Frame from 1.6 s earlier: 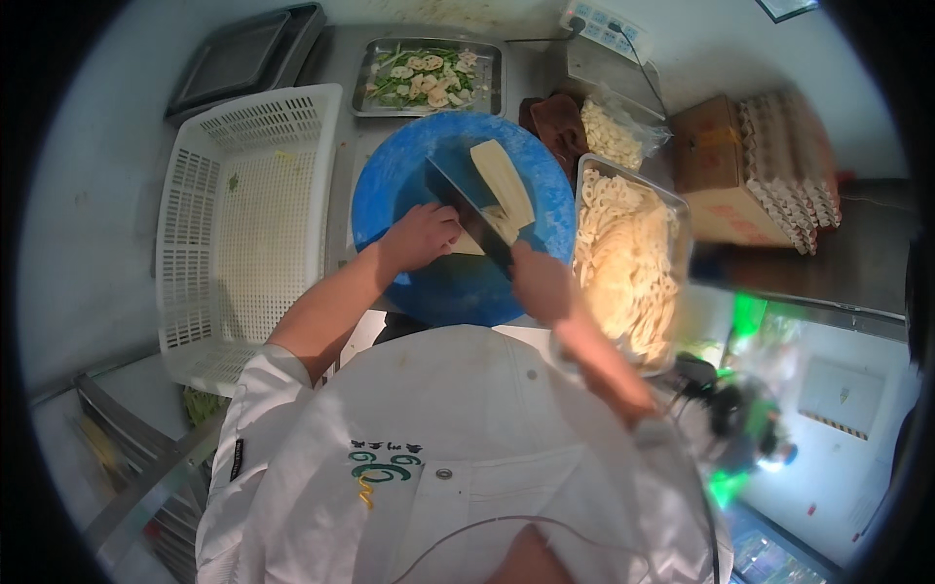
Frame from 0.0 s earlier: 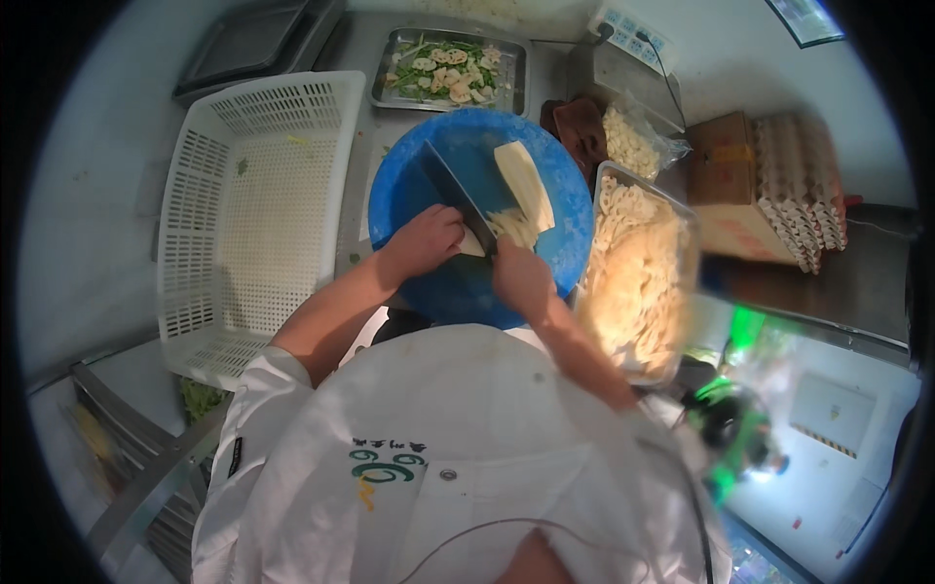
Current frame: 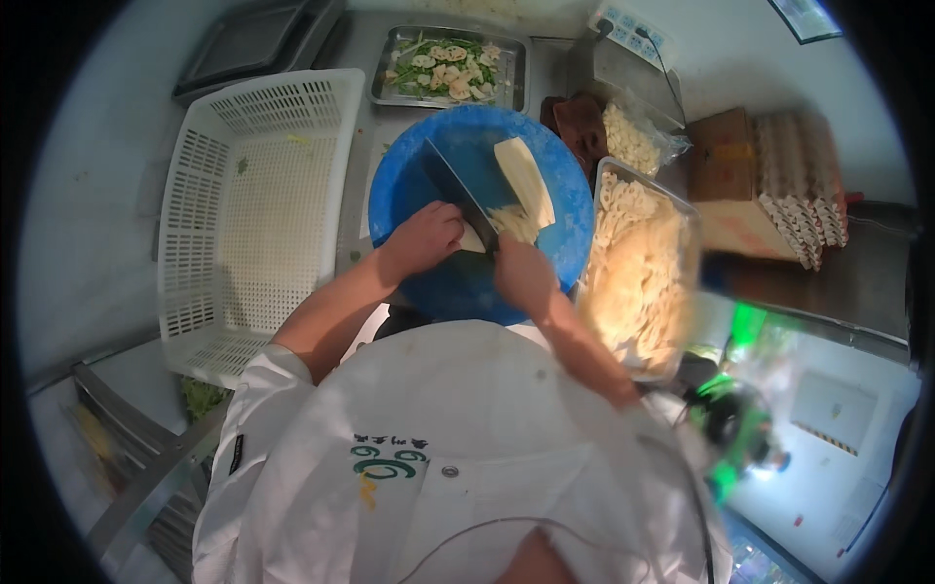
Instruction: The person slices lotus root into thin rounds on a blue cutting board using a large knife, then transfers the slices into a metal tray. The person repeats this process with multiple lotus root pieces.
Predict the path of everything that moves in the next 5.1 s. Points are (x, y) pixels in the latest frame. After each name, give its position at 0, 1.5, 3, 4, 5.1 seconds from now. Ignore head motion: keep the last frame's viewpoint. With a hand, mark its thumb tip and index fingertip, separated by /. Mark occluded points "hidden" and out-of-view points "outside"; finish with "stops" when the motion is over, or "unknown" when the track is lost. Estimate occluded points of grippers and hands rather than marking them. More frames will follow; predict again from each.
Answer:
large steel cleaver: (460, 196) (453, 198) (477, 211) (476, 208) (496, 240)
short peeled lotus root piece: (466, 238) (454, 236) (484, 246) stops
left hand: (456, 245)/(457, 238) (447, 245)/(449, 239) (479, 253)/(481, 246) stops
right hand: (506, 258)/(507, 253) (495, 259)/(504, 255) (523, 273)/(529, 273) (522, 271)/(531, 268) (549, 295)/(560, 292)

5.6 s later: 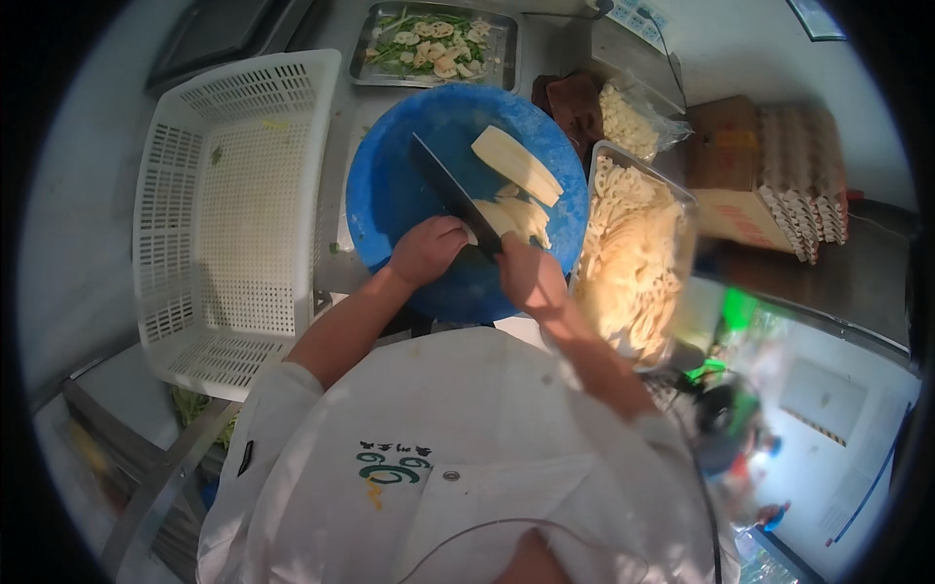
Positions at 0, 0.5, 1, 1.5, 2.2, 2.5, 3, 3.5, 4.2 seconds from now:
large steel cleaver: (456, 194) (484, 229) (454, 201) (548, 198) (527, 267) (501, 267) (622, 287) (640, 305) (623, 292)
short peeled lotus root piece: (467, 234) (469, 235) (462, 236) (435, 101) hidden hidden hidden hidden hidden
bunch of lotus root slices: (517, 219) (517, 219) (517, 219) (517, 219) (551, 244) (559, 248) (687, 283) (690, 225) hidden
left hand: (462, 242)/(466, 238) (462, 241)/(465, 237) (464, 244)/(467, 237) (440, 112)/(432, 94) (505, 254)/(543, 219) (524, 254)/(546, 223) (634, 266)/(656, 243) (665, 218)/(663, 200) (492, 135)/(491, 105)
right hand: (503, 257)/(511, 254) (536, 285)/(549, 277) (503, 262)/(511, 259) (548, 272)/(557, 273) (506, 317)/(512, 308) (491, 307)/(498, 309) (603, 312)/(601, 309) (618, 342)/(614, 337) (588, 332)/(580, 336)

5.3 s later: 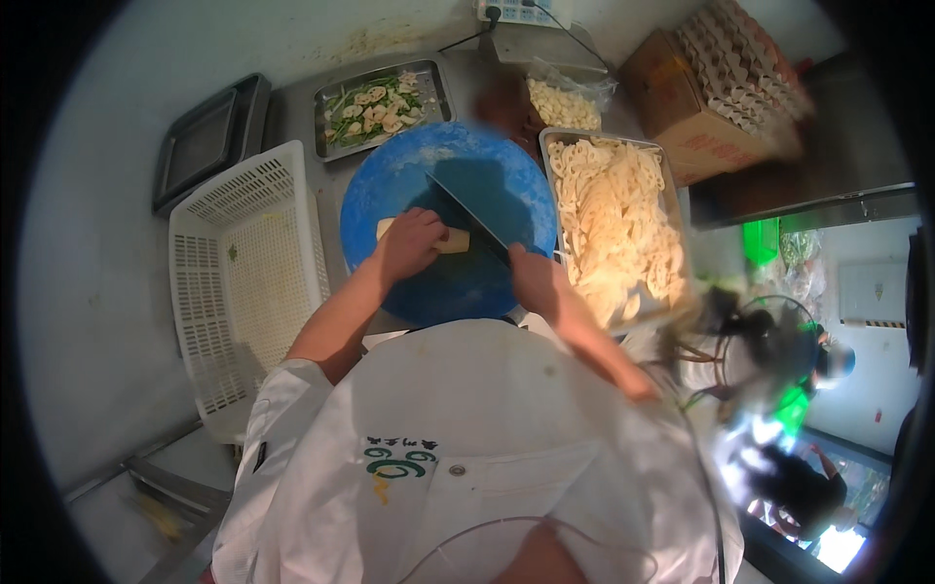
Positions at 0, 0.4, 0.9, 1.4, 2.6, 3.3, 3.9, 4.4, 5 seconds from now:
large steel cleaver: (469, 213) (455, 209) (452, 213) (446, 208) (434, 208) (426, 206) (452, 216) (464, 211) (456, 211)
left hand: (430, 249)/(441, 240) (433, 246)/(440, 243) (436, 246)/(442, 243) (438, 248)/(443, 243) (428, 247)/(435, 244) (428, 246)/(429, 244) (412, 247)/(422, 230) (437, 245)/(446, 236) (435, 246)/(442, 237)
right hand: (521, 268)/(520, 259) (515, 261)/(511, 252) (513, 258)/(510, 248) (504, 260)/(503, 251) (485, 256)/(491, 251) (479, 260)/(479, 252) (495, 255)/(506, 250) (519, 260)/(519, 251) (520, 251)/(519, 243)

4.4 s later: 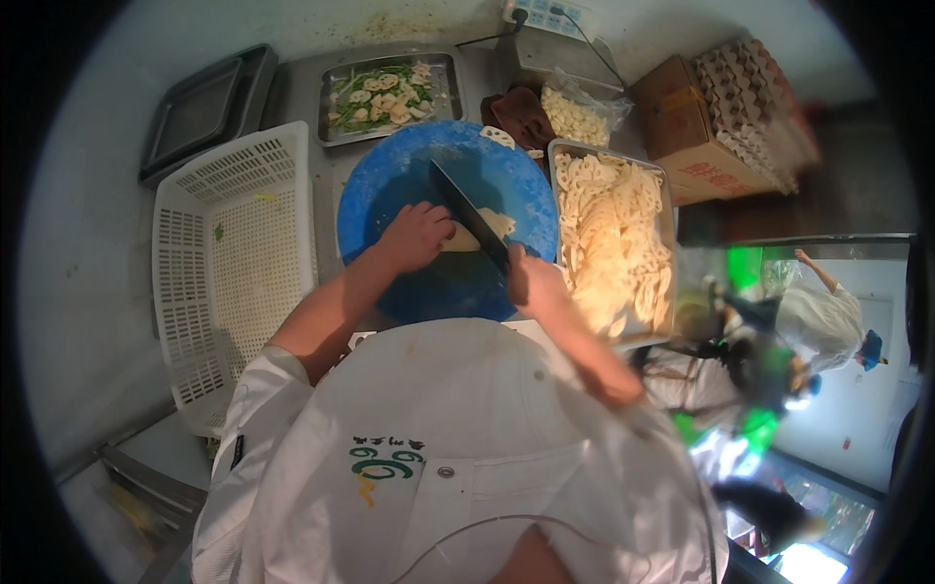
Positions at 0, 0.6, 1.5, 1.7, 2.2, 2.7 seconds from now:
large steel cleaver: (469, 215) (461, 215) (444, 205) (443, 208) (444, 214) (438, 208)
right hand: (519, 271)/(519, 261) (523, 263)/(522, 254) (497, 261)/(497, 255) (501, 257)/(500, 252) (491, 263)/(498, 257) (489, 266)/(488, 261)

